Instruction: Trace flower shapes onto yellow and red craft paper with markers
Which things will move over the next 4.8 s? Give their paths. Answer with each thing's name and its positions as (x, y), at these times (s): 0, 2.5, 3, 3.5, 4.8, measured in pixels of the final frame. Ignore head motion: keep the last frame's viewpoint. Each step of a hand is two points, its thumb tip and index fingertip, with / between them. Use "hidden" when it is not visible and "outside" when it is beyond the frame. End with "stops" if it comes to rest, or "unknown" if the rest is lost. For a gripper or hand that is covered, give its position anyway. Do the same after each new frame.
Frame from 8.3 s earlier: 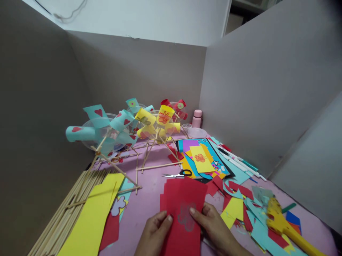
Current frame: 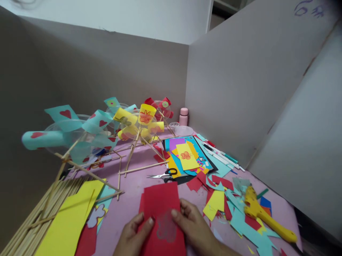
red paper with flower drawing: (165, 223) (146, 240) (146, 240) (146, 240) (151, 226)
stack of plain red papers: (155, 222) outside outside outside outside
white marker with red tip: hidden outside outside (177, 214) (171, 228)
right hand: (175, 206)/(170, 207) outside outside (169, 219)/(175, 222) (156, 242)/(158, 248)

